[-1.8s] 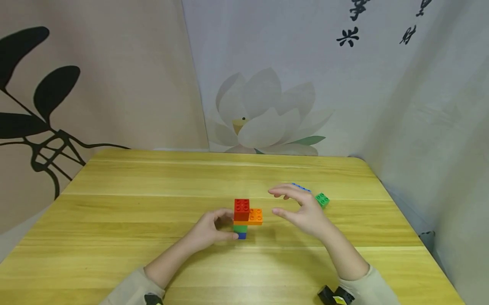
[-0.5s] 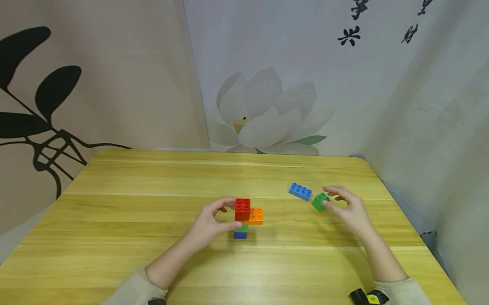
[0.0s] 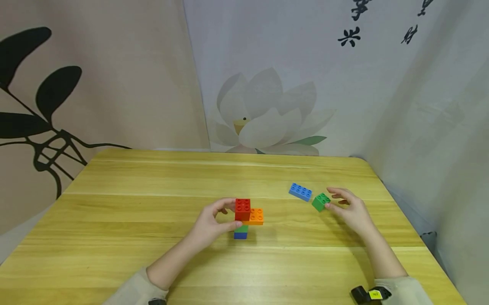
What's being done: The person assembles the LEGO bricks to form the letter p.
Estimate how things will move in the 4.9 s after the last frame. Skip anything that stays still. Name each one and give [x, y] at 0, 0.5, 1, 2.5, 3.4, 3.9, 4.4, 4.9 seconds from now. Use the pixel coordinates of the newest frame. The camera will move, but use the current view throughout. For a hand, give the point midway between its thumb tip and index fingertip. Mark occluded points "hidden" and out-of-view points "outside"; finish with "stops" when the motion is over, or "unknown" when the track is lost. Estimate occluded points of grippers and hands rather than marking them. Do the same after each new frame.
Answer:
green square LEGO brick: [321, 202] [321, 202] [321, 201] [311, 196] [290, 193] [279, 198] [271, 202] [266, 207]
right hand: [322, 196] [318, 198] [317, 199] [308, 193] [287, 190] [276, 195] [268, 200] [262, 205]

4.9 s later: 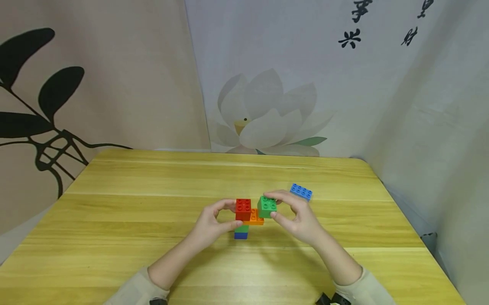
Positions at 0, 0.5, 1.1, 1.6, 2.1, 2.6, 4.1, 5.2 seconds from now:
right hand: [263, 205] [262, 207] [260, 208] [260, 208] [261, 208] [263, 205] [293, 189] [296, 191]

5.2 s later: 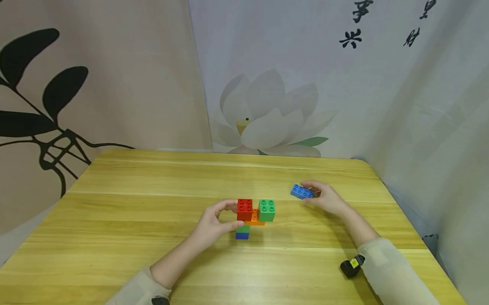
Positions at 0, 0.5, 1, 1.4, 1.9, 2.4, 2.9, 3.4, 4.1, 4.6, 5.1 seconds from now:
light blue long LEGO brick: [302, 192] [303, 193] [303, 192] [306, 189] [309, 189] [309, 185] [305, 183] [297, 185] [285, 189] [272, 195] [262, 199]
right hand: [297, 191] [296, 192] [297, 191] [300, 189] [303, 188] [303, 185] [300, 184] [291, 186] [278, 190] [265, 195] [256, 200]

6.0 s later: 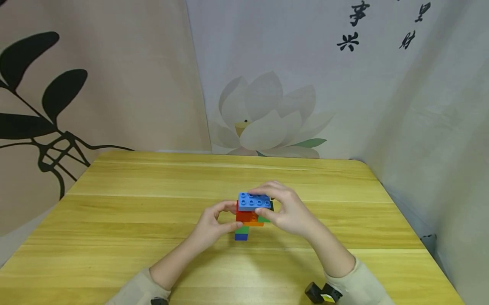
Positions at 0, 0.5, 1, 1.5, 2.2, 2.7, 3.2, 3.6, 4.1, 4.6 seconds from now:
green square LEGO brick: [265, 215] [266, 214] [266, 214] [266, 214] [266, 214] [266, 214] [266, 214] [266, 214] [266, 213] [271, 202]
light blue long LEGO brick: [254, 202] [253, 202] [252, 203] [252, 203] [253, 203] [252, 203] [252, 204] [252, 203] [252, 202] [259, 189]
left hand: [238, 214] [238, 214] [238, 214] [238, 214] [238, 214] [238, 215] [238, 215] [237, 215] [238, 214] [244, 202]
right hand: [247, 203] [245, 203] [245, 204] [244, 204] [244, 205] [244, 204] [258, 203] [263, 206] [264, 205] [271, 193]

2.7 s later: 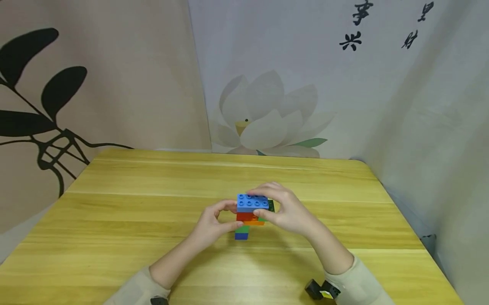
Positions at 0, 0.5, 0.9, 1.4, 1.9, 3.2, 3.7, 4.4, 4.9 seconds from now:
green square LEGO brick: [267, 213] [266, 214] [267, 214] [268, 212] [272, 202] [270, 194] [269, 193] [266, 196] [265, 196]
light blue long LEGO brick: [253, 202] [253, 203] [253, 203] [253, 201] [260, 188] [258, 181] [257, 182] [255, 185] [254, 186]
multicolored LEGO brick stack: [245, 222] [246, 222] [246, 222] [246, 222] [251, 216] [253, 211] stops
left hand: [239, 214] [239, 214] [238, 214] [239, 213] [245, 202] [244, 188] [243, 188] stops
right hand: [245, 204] [260, 203] [264, 206] [265, 205] [272, 193] [266, 183] [265, 184] [262, 187] [261, 189]

